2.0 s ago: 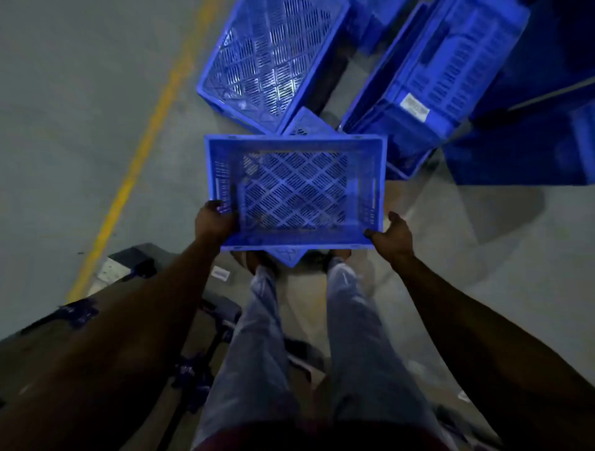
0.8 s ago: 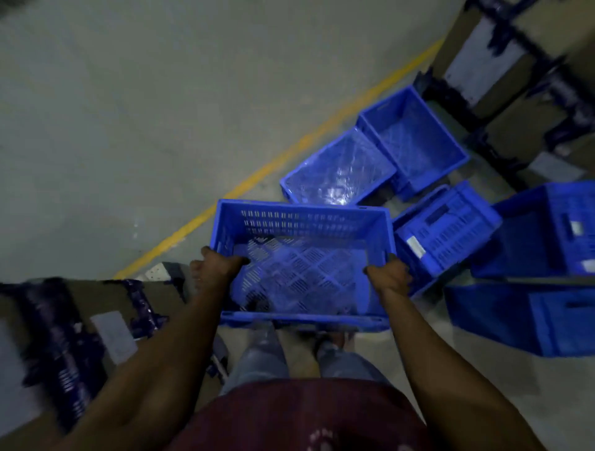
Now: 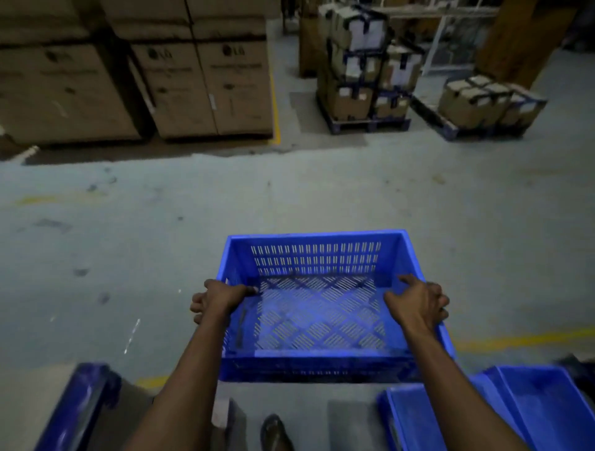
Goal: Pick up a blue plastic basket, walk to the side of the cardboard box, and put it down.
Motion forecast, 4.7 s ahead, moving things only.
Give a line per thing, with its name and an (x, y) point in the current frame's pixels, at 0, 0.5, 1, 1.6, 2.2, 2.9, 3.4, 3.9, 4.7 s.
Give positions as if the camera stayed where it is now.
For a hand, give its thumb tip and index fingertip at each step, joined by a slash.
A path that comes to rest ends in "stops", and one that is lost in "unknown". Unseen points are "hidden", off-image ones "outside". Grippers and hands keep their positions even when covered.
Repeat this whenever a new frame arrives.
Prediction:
blue perforated plastic basket: (324, 305) (253, 200) (237, 141) (200, 108) (193, 99) (204, 133) (213, 145) (214, 146) (217, 135)
left hand: (258, 288)/(216, 289) (206, 184)/(173, 194) (195, 127)/(173, 141) (168, 94)/(160, 103) (166, 91)/(159, 95) (187, 133)/(180, 135) (197, 146)/(192, 147) (198, 145)/(195, 147) (185, 104)/(182, 108)
right hand: (386, 298)/(399, 281) (299, 181)/(306, 173) (269, 120)/(271, 120) (230, 96)/(231, 96) (218, 93)/(226, 93) (221, 129)/(226, 132) (227, 140)/(234, 142) (229, 145)/(236, 147) (202, 100)/(203, 102)

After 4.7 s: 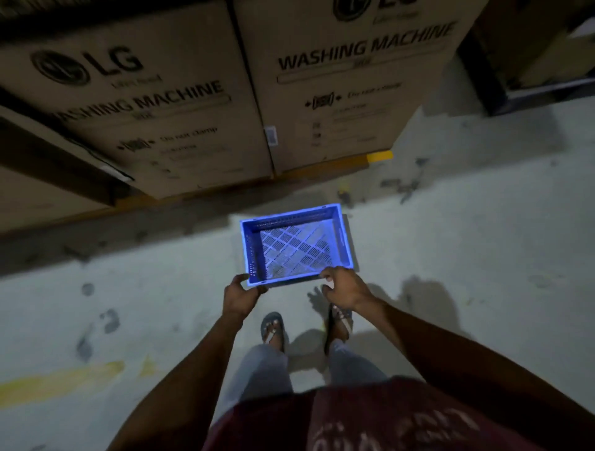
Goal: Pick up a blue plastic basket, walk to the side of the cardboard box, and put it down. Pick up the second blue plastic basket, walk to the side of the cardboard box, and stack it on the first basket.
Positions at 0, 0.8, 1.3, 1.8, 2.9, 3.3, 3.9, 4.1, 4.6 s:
left hand: (267, 291)/(250, 283) (342, 381)/(339, 368) outside outside outside outside outside outside outside
right hand: (325, 289)/(322, 279) outside outside outside outside outside outside outside outside

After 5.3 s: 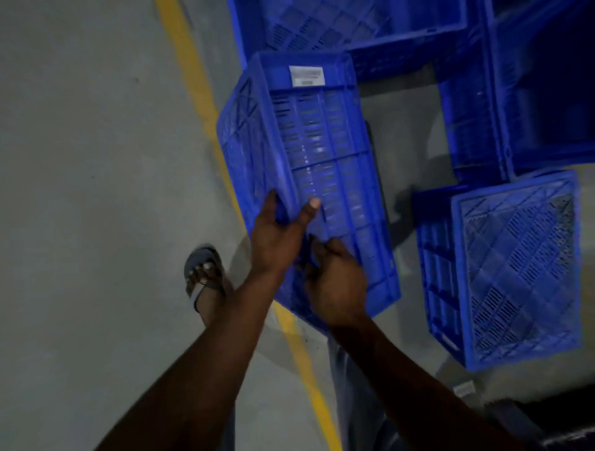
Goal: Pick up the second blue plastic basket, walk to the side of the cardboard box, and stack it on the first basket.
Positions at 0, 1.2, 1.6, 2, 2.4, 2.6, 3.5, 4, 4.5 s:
blue perforated plastic basket: (307, 186) (296, 173) (296, 188) (294, 196) (296, 193) (297, 198) hidden hidden hidden
left hand: (314, 200)/(276, 190) (268, 238)/(265, 239) (250, 248)/(254, 251) (215, 202)/(183, 189) (226, 194)/(199, 194) (220, 203)/(189, 199) unknown
right hand: (307, 266)/(308, 244) (316, 238)/(309, 232) (313, 260)/(312, 255) (359, 219)/(397, 198) (376, 204)/(391, 199) (379, 218)/(407, 201) unknown

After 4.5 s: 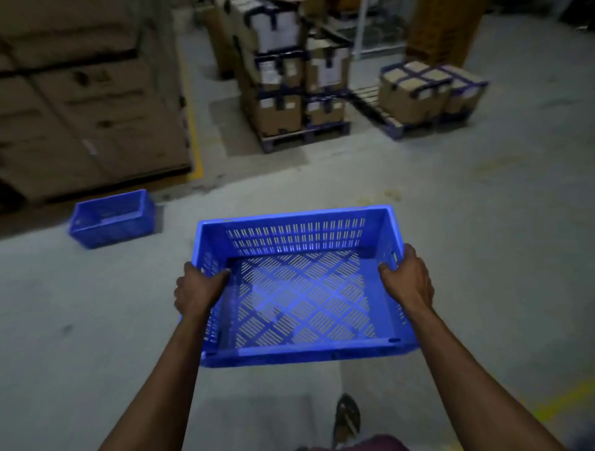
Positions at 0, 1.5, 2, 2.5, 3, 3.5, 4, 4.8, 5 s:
blue perforated plastic basket: (303, 286) (86, 181) (43, 167) (51, 168) (83, 184) (85, 190) (88, 194) (87, 205) (84, 205)
left hand: (230, 272)/(200, 275) (9, 182)/(13, 196) outside (7, 175)/(8, 183) (50, 194)/(51, 197) (63, 205)/(55, 203) (66, 218)/(72, 216) (76, 216)/(69, 215) (75, 217)/(68, 217)
right hand: (382, 265)/(402, 252) (128, 155)/(144, 149) (83, 145)/(96, 141) (84, 152)/(96, 151) (109, 173)/(117, 173) (105, 189)/(115, 186) (107, 206)/(109, 206) stops

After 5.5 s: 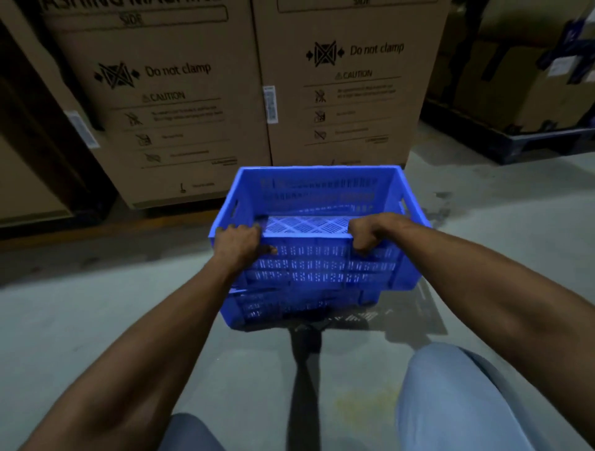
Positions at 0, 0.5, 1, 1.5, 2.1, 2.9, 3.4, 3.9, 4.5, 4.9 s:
blue perforated plastic basket: (318, 231) (304, 227) (312, 224) (292, 219) (286, 226) (282, 233) (282, 235) (284, 234) (282, 235) (274, 218)
left hand: (276, 250)/(253, 237) (241, 230)/(240, 225) (247, 221)/(234, 228) (233, 223)/(217, 230) (239, 244)/(214, 253) (235, 253)/(211, 255) (245, 278)/(228, 241) (239, 297)/(223, 243) (240, 299)/(217, 241) (234, 294)/(212, 232)
right hand: (364, 254)/(366, 248) (331, 252)/(334, 240) (332, 248)/(337, 236) (318, 242)/(320, 230) (321, 236)/(341, 230) (318, 243)/(356, 238) (337, 248)/(336, 225) (335, 248)/(340, 217) (330, 256)/(338, 221) (325, 248)/(337, 213)

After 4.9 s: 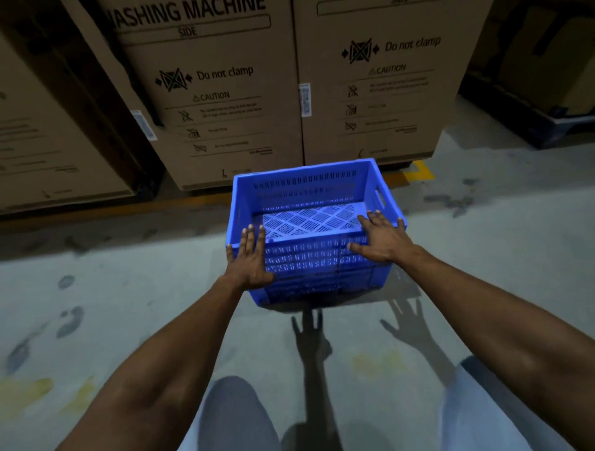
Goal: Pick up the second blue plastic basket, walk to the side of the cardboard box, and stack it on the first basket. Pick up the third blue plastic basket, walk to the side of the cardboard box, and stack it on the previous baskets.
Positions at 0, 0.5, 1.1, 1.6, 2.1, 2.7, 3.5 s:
left hand: (277, 276)/(261, 228) (289, 214)/(276, 180) outside/(516, 232) unknown
right hand: (350, 245)/(361, 215) (378, 202)/(386, 188) unknown

